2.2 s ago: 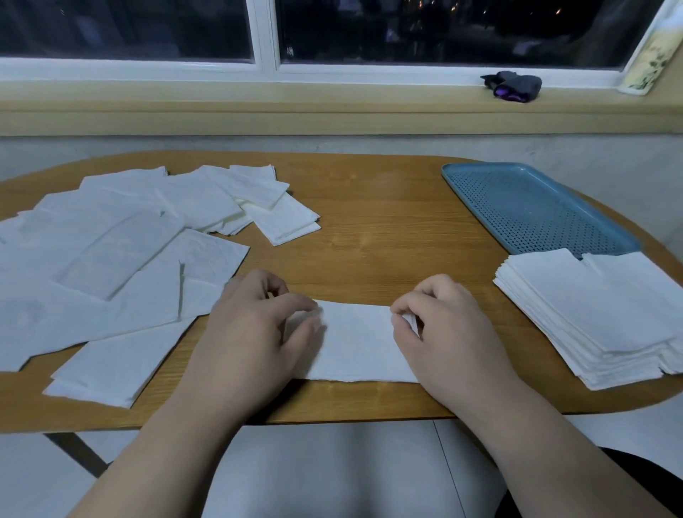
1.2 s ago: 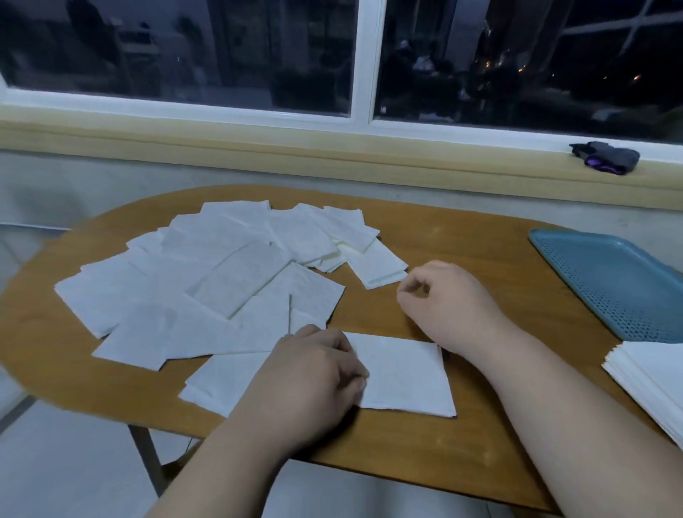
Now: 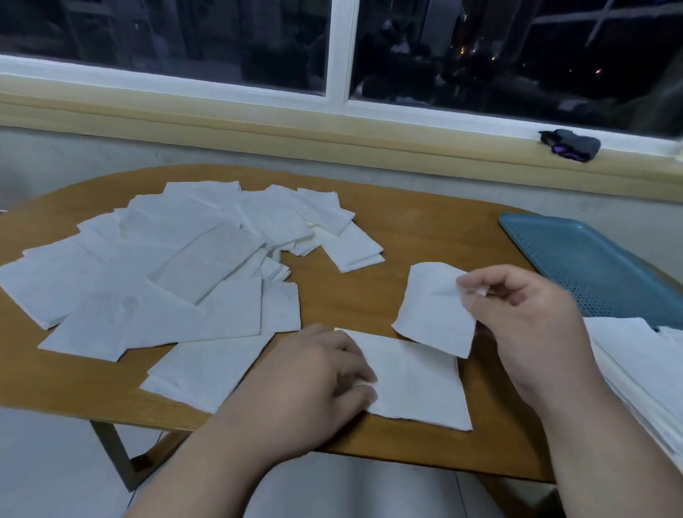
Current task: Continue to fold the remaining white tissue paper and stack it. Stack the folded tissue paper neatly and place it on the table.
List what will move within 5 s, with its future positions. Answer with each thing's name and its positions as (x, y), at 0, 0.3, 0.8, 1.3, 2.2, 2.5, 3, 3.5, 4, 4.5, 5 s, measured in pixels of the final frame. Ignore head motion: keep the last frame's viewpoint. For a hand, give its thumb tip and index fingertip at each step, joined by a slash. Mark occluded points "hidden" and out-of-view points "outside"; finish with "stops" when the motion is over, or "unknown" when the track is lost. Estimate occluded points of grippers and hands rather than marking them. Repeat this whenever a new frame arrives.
small stack of folded white tissues: (411, 382) (424, 418) hidden hidden hidden hidden hidden hidden hidden hidden hidden
folded white tissue: (438, 309) (445, 353) (402, 379) (396, 380) (648, 415) outside outside outside stops
left hand: (381, 383)/(382, 377) (391, 351)/(386, 289) (363, 374)/(373, 373) (370, 369)/(380, 326) (611, 410)/(602, 374) outside outside outside (456, 357)/(466, 356) (329, 291)/(329, 284) (295, 264)/(301, 256)
right hand: (465, 292)/(454, 284) (491, 333)/(485, 317) (453, 361)/(421, 351) (427, 365)/(420, 354) outside outside outside outside (498, 340)/(482, 326) (354, 270)/(349, 263) (342, 226)/(336, 229)

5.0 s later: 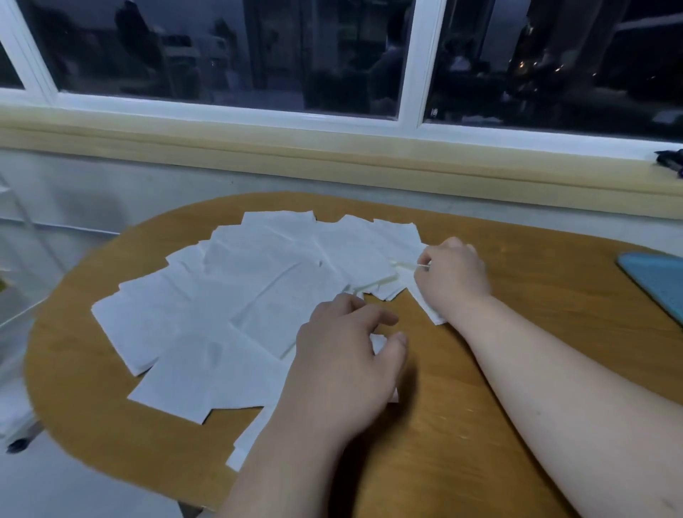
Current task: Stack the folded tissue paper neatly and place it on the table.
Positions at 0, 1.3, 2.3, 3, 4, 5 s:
folded white tissue: (397, 248) (538, 505) outside outside outside hidden
folded white tissue: (355, 254) (355, 254) (361, 256) (414, 271) outside outside
left hand: (399, 324)/(401, 311) (502, 481)/(538, 493) (353, 323)/(357, 314) (376, 326)/(382, 318) (523, 456)/(560, 451) (479, 485)/(491, 480)
right hand: (429, 266)/(420, 268) (648, 490)/(662, 487) (387, 272)/(394, 266) (454, 274)/(434, 269) (656, 499)/(630, 460) (592, 486)/(562, 477)

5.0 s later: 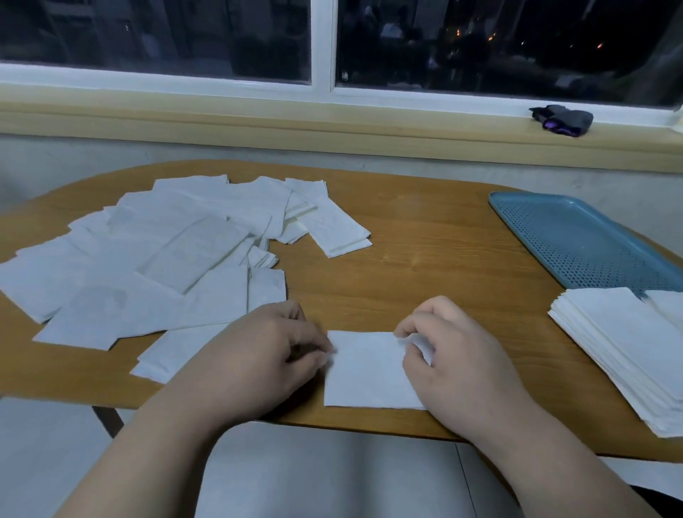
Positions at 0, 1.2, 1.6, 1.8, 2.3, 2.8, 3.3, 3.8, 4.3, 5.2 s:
white tissue sheet: (179, 350) (179, 350) (183, 356) (192, 318) (232, 313) (383, 330) (455, 351) (481, 357) (531, 384) (534, 370)
left hand: (328, 352)/(340, 349) (120, 342)/(164, 322) (171, 350)/(190, 319) (184, 329)/(200, 311) (201, 256)/(217, 265) (323, 295)/(337, 303) (412, 395)/(417, 360) (494, 467)/(481, 405) (494, 426)/(506, 424) (519, 417)/(506, 385)
right hand: (412, 342)/(394, 341) (205, 354)/(202, 365) (224, 323)/(216, 338) (248, 303)/(238, 314) (301, 257)/(315, 205) (427, 286)/(433, 254) (487, 306)/(489, 283) (489, 404)/(481, 370) (580, 416)/(581, 432) (540, 394)/(539, 406)

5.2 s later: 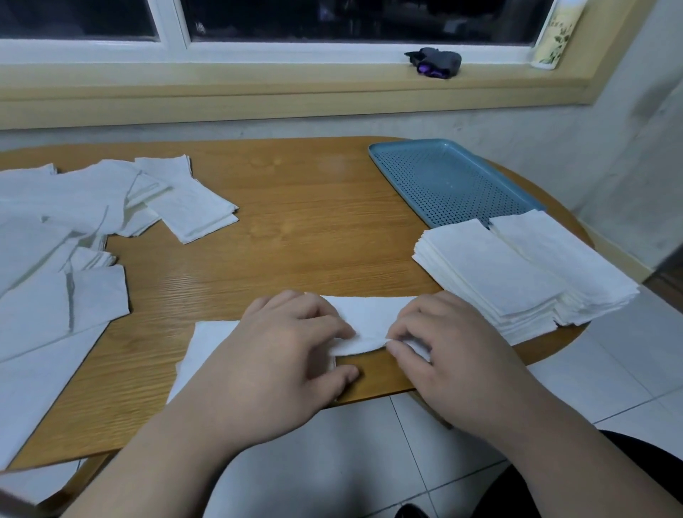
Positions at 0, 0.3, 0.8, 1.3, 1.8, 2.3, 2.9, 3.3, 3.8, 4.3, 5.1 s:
white tissue sheet: (365, 323) (361, 304) (227, 360) (230, 362) (226, 363) (229, 344) (166, 370) (166, 370) hidden hidden hidden
folded white tissue: (37, 390) (37, 390) (37, 390) (37, 390) (37, 390) (37, 390) (0, 404) (41, 401) (224, 333) (280, 329) (233, 345)
left hand: (359, 373)/(359, 341) (334, 310)/(345, 320) (184, 314)/(200, 294) (210, 334)/(216, 325) (215, 355)/(218, 338) (216, 352)/(224, 342) outside outside (123, 336)/(100, 266) (220, 325)/(236, 326) (154, 340)/(166, 333)
right hand: (391, 341)/(391, 353) (378, 318)/(383, 297) (294, 302)/(290, 300) (293, 307)/(288, 296) (287, 341)/(290, 333) (303, 323)/(290, 322) outside (36, 428)/(2, 426) (272, 308)/(270, 271) (329, 306)/(308, 300) (235, 334)/(235, 331)

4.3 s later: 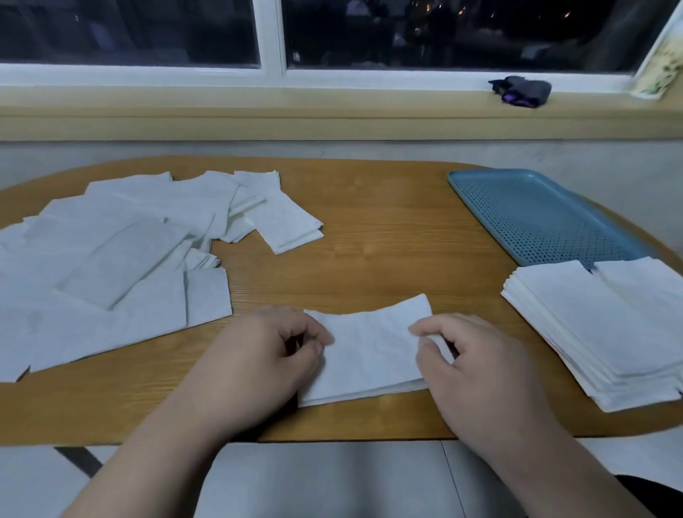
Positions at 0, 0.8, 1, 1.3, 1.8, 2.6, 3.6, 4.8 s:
folded white tissue: (368, 350) (327, 360) (378, 355) (378, 355) (378, 355) (378, 355) hidden hidden
folded white tissue: (128, 318) (128, 318) (128, 318) (128, 318) (134, 314) (227, 333) (365, 350) (363, 359)
left hand: (320, 340)/(335, 343) (265, 345)/(274, 340) (162, 355)/(171, 352) (47, 364)/(63, 359) (45, 350)/(65, 338) (143, 342)/(155, 293) (326, 337)/(322, 344) (327, 360)/(326, 345)
right hand: (424, 336)/(402, 327) (340, 352)/(333, 347) (221, 364)/(228, 363) (141, 331)/(147, 309) (153, 309)/(167, 282) (257, 334)/(205, 329) (428, 349)/(401, 338) (408, 353)/(397, 336)

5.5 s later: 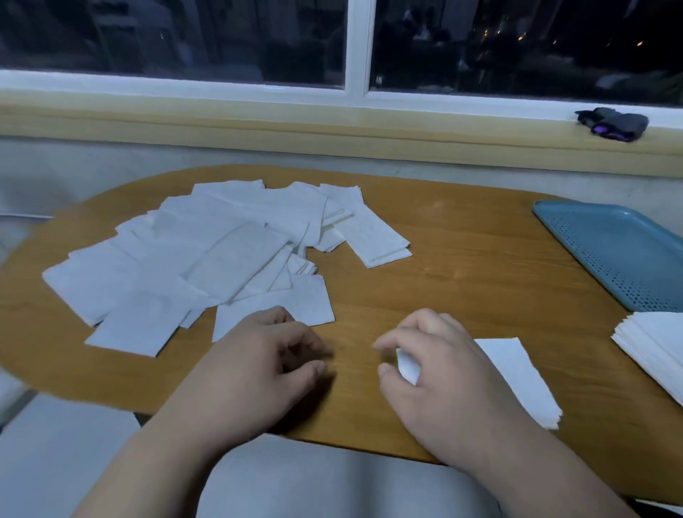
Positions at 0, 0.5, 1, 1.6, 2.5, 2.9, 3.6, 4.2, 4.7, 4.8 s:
folded white tissue: (283, 304) (268, 322) (296, 406) (496, 402) (474, 377) (468, 382) (503, 383) (644, 404) (670, 398) (669, 381)
left hand: (329, 363)/(329, 356) (246, 356)/(252, 344) (285, 429)/(305, 395) (435, 380)/(459, 382) (428, 354)/(441, 349) (428, 366)/(434, 361) (460, 361)/(464, 356) (631, 439)/(613, 409) (600, 413)/(602, 389) (570, 403)/(571, 377)
right hand: (378, 356)/(366, 342) (279, 368)/(290, 335) (344, 419)/(355, 444) (516, 359)/(517, 333) (521, 361)/(504, 350) (512, 368)/(501, 356) (545, 397)/(535, 406) (660, 461)/(659, 445) outside/(647, 453) (643, 436)/(610, 435)

